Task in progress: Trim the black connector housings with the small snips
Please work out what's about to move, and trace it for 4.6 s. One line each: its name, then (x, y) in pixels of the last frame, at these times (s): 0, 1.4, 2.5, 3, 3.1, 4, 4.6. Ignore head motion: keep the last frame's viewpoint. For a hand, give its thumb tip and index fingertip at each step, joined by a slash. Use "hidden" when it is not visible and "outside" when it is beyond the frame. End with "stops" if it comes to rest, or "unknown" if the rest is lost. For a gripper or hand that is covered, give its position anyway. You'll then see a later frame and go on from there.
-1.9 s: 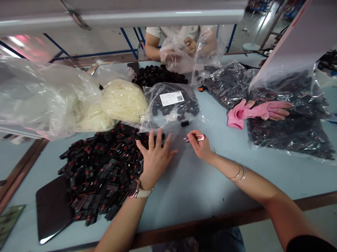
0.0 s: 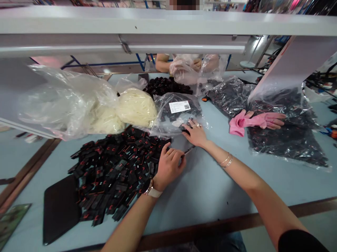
small metal snips: (187, 152) (217, 125) (218, 126) (202, 140) (200, 143) (193, 151) (188, 163)
black connector housing: hidden (184, 154) (189, 159) (184, 154) (183, 156) (186, 155) (186, 157)
left hand: (183, 156)/(185, 157) (179, 157)/(184, 150) (190, 165)/(194, 155) (187, 156)/(185, 156) (185, 153)/(184, 157) (186, 158)/(191, 154) (185, 161)/(189, 162)
right hand: (183, 132)/(183, 124) (214, 126)/(213, 125) (213, 129)/(212, 128) (194, 147)/(192, 147) (193, 148)/(190, 148) (192, 157)/(189, 150) (192, 159)/(186, 157)

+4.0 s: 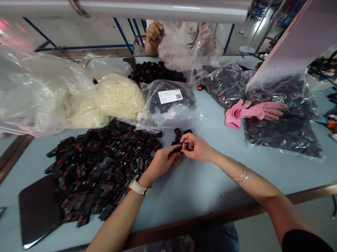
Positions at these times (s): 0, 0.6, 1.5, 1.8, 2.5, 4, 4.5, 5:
small metal snips: (185, 146) (180, 158) (207, 118) (207, 118) (186, 145) (184, 157) (194, 144) (194, 147)
left hand: (179, 153)/(183, 148) (178, 156)/(182, 156) (181, 153)/(184, 149) (182, 153)/(185, 148) (180, 151)/(183, 146) (179, 152)/(183, 150) stops
right hand: (184, 151)/(181, 144) (185, 153)/(178, 151) (211, 120)/(206, 114) (208, 119)/(206, 118) (185, 149)/(178, 138) (184, 154)/(176, 147) (190, 140)/(185, 139) (191, 140)/(188, 147)

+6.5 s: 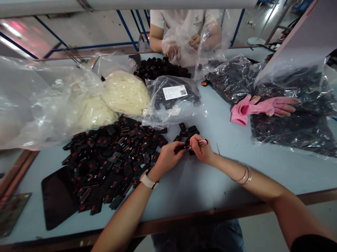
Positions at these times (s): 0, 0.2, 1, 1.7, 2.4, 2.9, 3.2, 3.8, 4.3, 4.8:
small metal snips: (196, 145) (195, 146) (200, 144) (201, 143) (202, 137) (201, 137) (202, 137) (203, 137) (210, 133) (223, 103)
black connector housing: (180, 148) (180, 148) (181, 147) (181, 147) (191, 149) stops
left hand: (184, 150)/(186, 146) (183, 150)/(186, 146) (185, 149)/(186, 145) (185, 149)/(187, 145) (153, 134)/(148, 130) (172, 141)/(173, 133) (166, 139)/(168, 133) (184, 149)/(183, 134) (188, 150)/(186, 134) unknown
right hand: (192, 140)/(192, 146) (189, 144)/(190, 149) (195, 138)/(193, 145) (196, 138)/(194, 145) (200, 128)/(198, 138) (199, 129)/(198, 138) (199, 129)/(198, 138) (200, 128)/(199, 138) (210, 124)/(205, 134) (220, 100)/(215, 100)

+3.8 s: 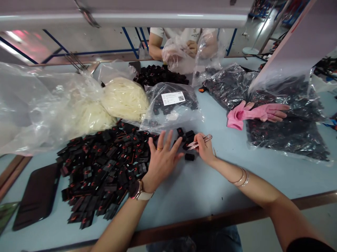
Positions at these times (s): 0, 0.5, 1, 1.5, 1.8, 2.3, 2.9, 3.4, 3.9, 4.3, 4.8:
small metal snips: (200, 142) (207, 138) (219, 109) (206, 101) (206, 105) (212, 104) (211, 105) (206, 94) (209, 96) stops
right hand: (198, 133)/(196, 143) (207, 129)/(202, 139) (216, 106)/(212, 105) (209, 103)/(207, 103) (210, 106)/(206, 105) (214, 106)/(208, 102) (221, 94)/(214, 92) (217, 90)/(210, 87) (216, 95)/(210, 90) stops

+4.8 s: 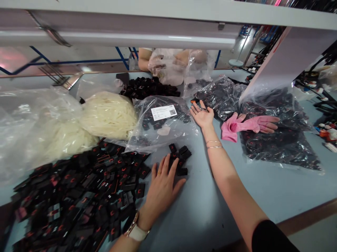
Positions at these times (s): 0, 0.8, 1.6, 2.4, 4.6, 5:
small metal snips: (201, 107) (201, 108) (202, 108) (207, 113) hidden (221, 137)
right hand: (207, 107)/(201, 101) (207, 107)/(200, 101) (207, 106)/(200, 100) (210, 109)/(208, 101) unknown

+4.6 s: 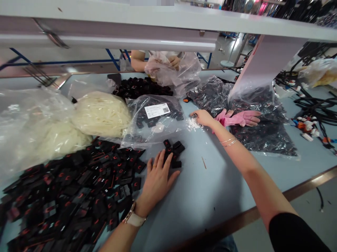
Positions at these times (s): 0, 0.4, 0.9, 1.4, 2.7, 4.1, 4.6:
small metal snips: hidden (212, 132) (205, 139) (188, 149) (182, 163) (210, 127) (192, 144)
black connector housing: (176, 164) (176, 164) (177, 164) (170, 160) (166, 165) stops
left hand: (177, 170)/(172, 154) (176, 168)/(172, 153) (175, 166)/(175, 162) (168, 165)/(174, 158) (173, 166)/(170, 165) stops

